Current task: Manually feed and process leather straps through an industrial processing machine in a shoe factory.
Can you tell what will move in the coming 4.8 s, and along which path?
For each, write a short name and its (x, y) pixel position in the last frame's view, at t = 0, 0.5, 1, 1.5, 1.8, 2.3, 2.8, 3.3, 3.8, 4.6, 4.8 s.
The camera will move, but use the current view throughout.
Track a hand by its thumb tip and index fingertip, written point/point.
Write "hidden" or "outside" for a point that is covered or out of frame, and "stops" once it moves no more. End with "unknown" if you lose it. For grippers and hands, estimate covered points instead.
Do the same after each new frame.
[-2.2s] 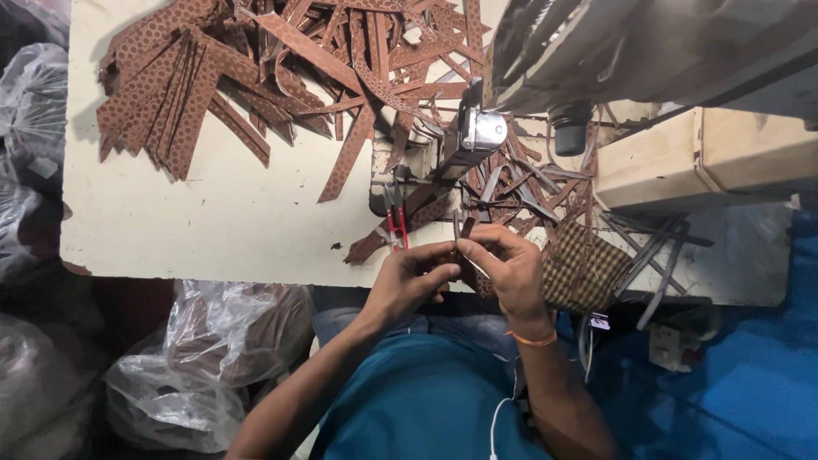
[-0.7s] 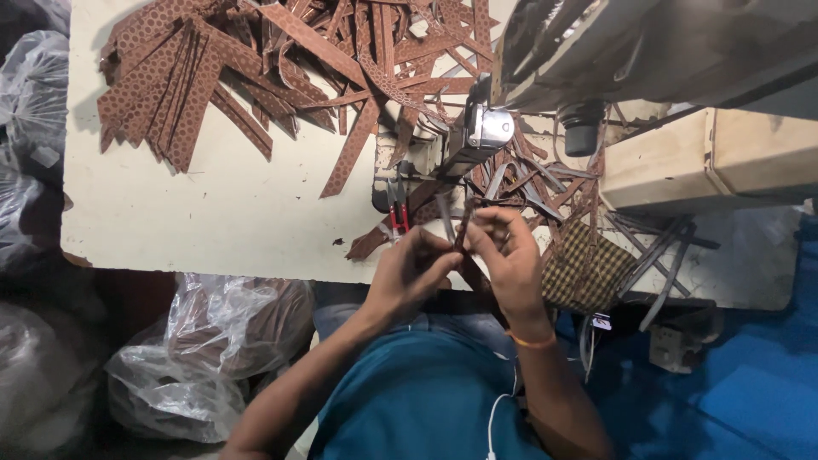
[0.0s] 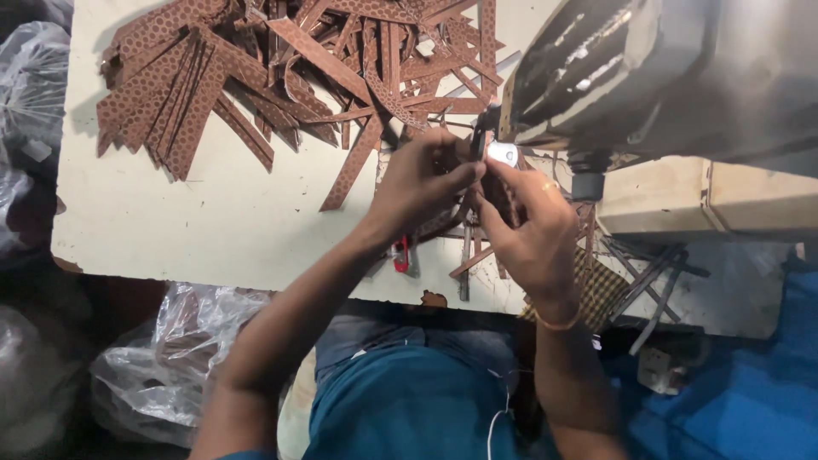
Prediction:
red thread snips: (403, 254) (403, 254) (403, 254) (403, 254) (403, 254) (403, 254) (403, 254) (410, 236) (459, 236) (462, 219) (438, 229)
brown V-shaped leather strap: (483, 176) (479, 176) (480, 168) (480, 165) (484, 156) (486, 155) (490, 173) (497, 161) stops
brown V-shaped leather strap: (399, 110) hidden hidden hidden hidden hidden hidden (452, 129) (416, 151) (367, 132) hidden
left hand: (479, 171)/(469, 169) (473, 168)/(467, 161) (461, 161)/(471, 151) (476, 164)/(468, 144) (483, 162)/(483, 129) (481, 162)/(478, 125) (488, 188)/(477, 180) (464, 174)/(454, 132) (407, 169)/(409, 161) (353, 120)/(351, 121) (455, 42)/outside
right hand: (476, 197)/(493, 158) (476, 197)/(487, 155) (499, 157)/(503, 146) (496, 191)/(489, 178) (503, 181)/(494, 158) (503, 181)/(494, 161) (489, 348)/(476, 339) (403, 248)/(422, 238) (482, 244)/(464, 249) (466, 219)/(446, 232) (439, 241)/(449, 219)

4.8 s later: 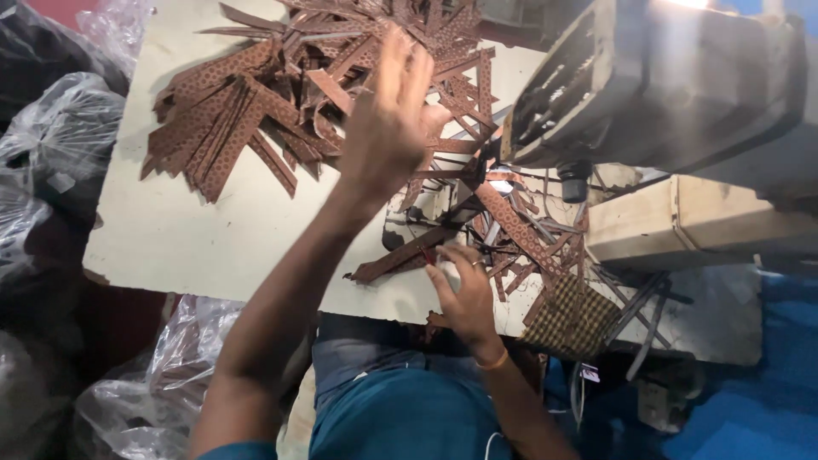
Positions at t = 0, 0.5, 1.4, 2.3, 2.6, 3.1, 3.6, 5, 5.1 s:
red thread snips: (431, 256) (408, 275) stops
brown V-shaped leather strap: (486, 192) (459, 184) (461, 156) (448, 132) (427, 156) stops
brown V-shaped leather strap: hidden hidden hidden hidden hidden hidden hidden (254, 197) (281, 202)
thin grey-brown leather strip: hidden hidden hidden hidden hidden (526, 234) (501, 257) (479, 281) (477, 289)
left hand: (447, 99)/(423, 51) (462, 219)/(470, 194) (452, 182)/(465, 170) (441, 139)/(444, 157) (417, 213)/(422, 225) (502, 268)/(498, 258) (355, 214)/(350, 210) (266, 197)/(242, 191) (277, 205)/(265, 195)
right hand: (431, 269)/(441, 250) (493, 233)/(486, 196) (611, 255)/(623, 235) (616, 243)/(624, 229) (545, 210)/(550, 204) (518, 244)/(512, 240) (520, 244)/(517, 244) (477, 262)/(483, 249) (479, 263)/(489, 238)

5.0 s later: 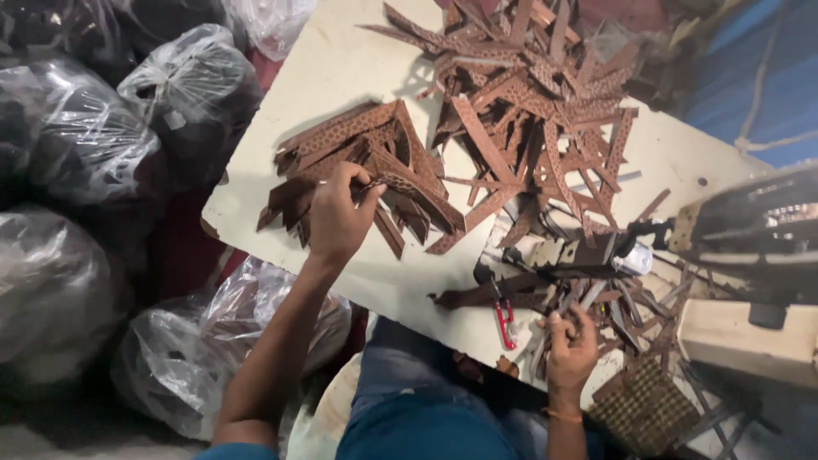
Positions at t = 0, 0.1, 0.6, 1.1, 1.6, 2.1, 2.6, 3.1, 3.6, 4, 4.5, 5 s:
brown V-shaped leather strap: (373, 185) (404, 202) (520, 345) (528, 337) (528, 345) (539, 355) (543, 368) (524, 356) (509, 358) (547, 358) (539, 345) (543, 354)
thin grey-brown leather strip: (552, 335) (553, 345) (527, 311) (544, 370) (536, 372) (572, 340) (572, 348) (574, 349) (602, 351) (550, 332) (532, 359) (548, 328)
left hand: (384, 188)/(365, 176) (400, 204)/(391, 190) (508, 345)/(510, 340) (514, 331)/(512, 343) (517, 340)/(514, 346) (533, 356)/(529, 351) (534, 362)/(533, 366) (513, 347)/(508, 360) (506, 352)/(506, 345) (541, 360)/(543, 342) (534, 342)/(536, 332) (531, 345)/(534, 335)
right hand: (558, 315)/(567, 303) (564, 320)/(582, 297) (537, 349)/(523, 337) (529, 366)/(550, 351) (539, 362)/(545, 358) (589, 359)/(585, 361) (626, 363)/(615, 360) (567, 383)/(569, 361) (597, 386)/(591, 359) (550, 364)/(538, 353) (527, 368)/(528, 343) (549, 388)/(548, 386)

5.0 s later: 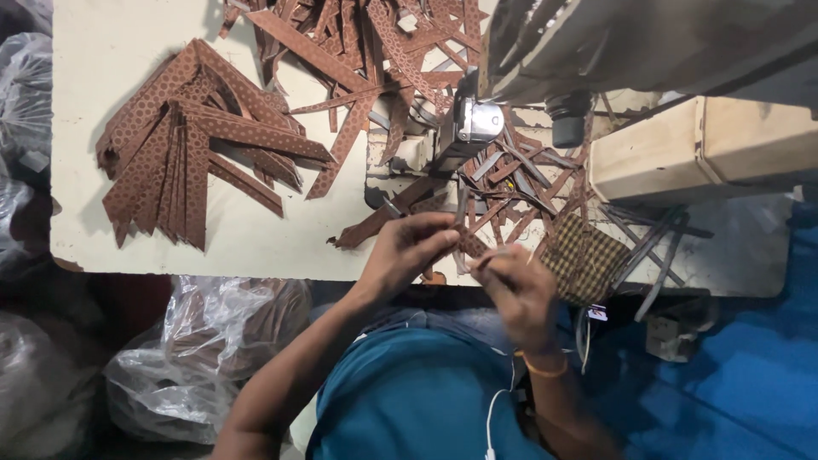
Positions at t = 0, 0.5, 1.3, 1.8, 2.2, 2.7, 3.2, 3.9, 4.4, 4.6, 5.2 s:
brown V-shaped leather strap: (465, 238) (464, 255) (468, 263) (470, 272) (468, 272) (474, 220) (464, 133) (454, 132) (456, 129) (458, 122) (455, 118)
thin grey-brown leather strip: (461, 211) (470, 233) (470, 236) (471, 241) (468, 236) (474, 188) (444, 182) (450, 171) hidden hidden hidden
left hand: (451, 234)/(457, 224) (457, 267)/(459, 242) (452, 279)/(458, 250) (451, 268)/(449, 262) (457, 275)/(448, 261) (461, 216)/(449, 199) (458, 133)/(450, 124) (450, 133)/(448, 120) (457, 131)/(451, 121) (460, 130)/(450, 120) (451, 120)/(452, 93)
right hand: (479, 268)/(477, 266) (475, 253)/(472, 248) (476, 244)/(476, 238) (486, 225)/(506, 204) (482, 218)/(502, 201) (468, 248)/(478, 204) (461, 155)/(473, 120) (460, 172)/(468, 132) (467, 159)/(464, 148) (477, 158)/(473, 135) (482, 142)/(471, 109)

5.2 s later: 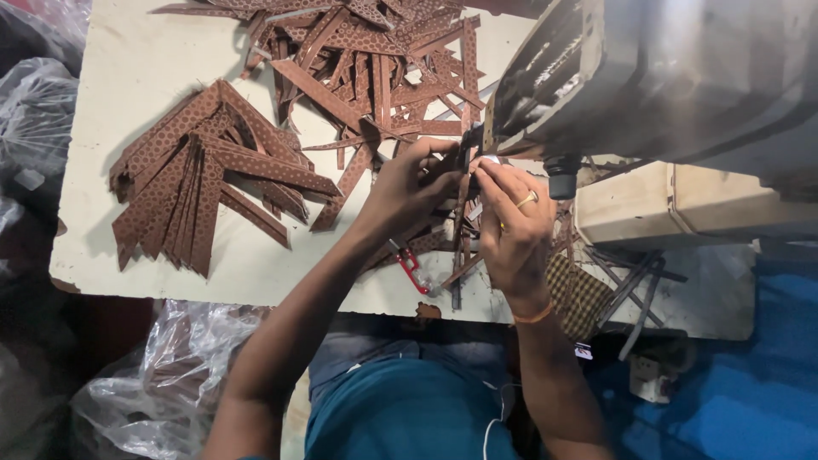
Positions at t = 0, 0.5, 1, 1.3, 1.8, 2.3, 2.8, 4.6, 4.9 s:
red thread snips: (408, 266) (408, 266) (416, 258) (459, 258) (449, 238) (444, 232) (445, 252) stops
brown V-shaped leather strap: hidden hidden (435, 160) (416, 167) (387, 183) (313, 116) hidden hidden hidden
brown V-shaped leather strap: (467, 179) (465, 189) (472, 189) (472, 189) (472, 189) (472, 189) (482, 187) (429, 120) (431, 135)
left hand: (457, 174)/(458, 151) (466, 215)/(457, 174) (437, 180)/(423, 150) (423, 186)/(403, 162) (396, 185)/(389, 185) (345, 125)/(341, 122) (455, 180)/(468, 172) (429, 113)/(429, 131) (407, 165)/(416, 183)
right hand: (487, 197)/(478, 169) (466, 356)/(459, 346) (421, 267)/(423, 258) (469, 266)/(453, 265) (461, 222)/(440, 229) (443, 246)/(432, 247) (473, 239)/(490, 199) unknown

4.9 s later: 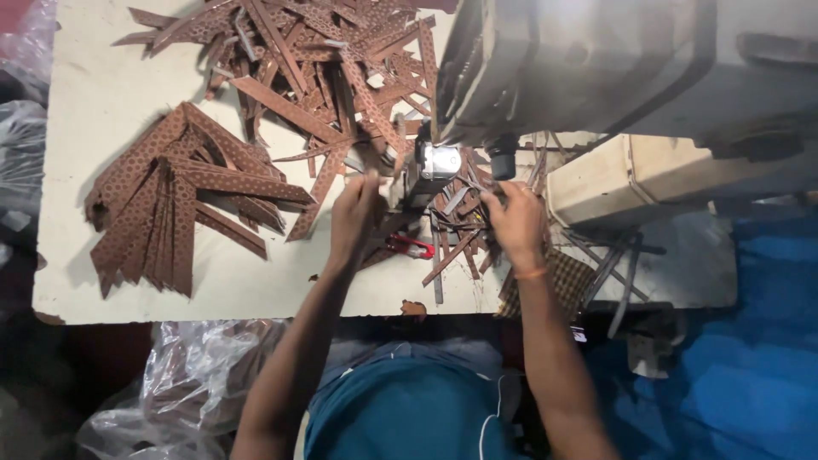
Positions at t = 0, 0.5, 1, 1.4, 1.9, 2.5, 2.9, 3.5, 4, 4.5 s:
brown V-shaped leather strap: hidden (180, 183) (175, 186) (389, 270) (431, 252) (423, 263) (418, 273) (446, 244) (428, 275) (431, 269)
brown V-shaped leather strap: hidden hidden hidden (367, 274) (221, 218) (168, 186) stops
thin grey-brown leather strip: (487, 189) (462, 234) (463, 238) (409, 242) (425, 237) (420, 237) (413, 245) (423, 251) (433, 257) (440, 278)
left hand: (369, 176)/(380, 193) (198, 220)/(162, 212) (206, 210)/(192, 210) (353, 275)/(353, 265) (204, 221)/(214, 220) (425, 287)/(404, 239) (421, 276)/(408, 253) (404, 305)/(406, 299) (407, 289)/(404, 255) (416, 269)/(422, 269)
right hand: (490, 195)/(496, 186) (468, 247)/(466, 230) (468, 265)/(462, 252) (409, 291)/(409, 273) (440, 269)/(426, 278) (442, 279)/(425, 282) (430, 289)/(416, 284) (458, 267)/(444, 272) (445, 290)/(430, 292) (445, 280)/(432, 267)

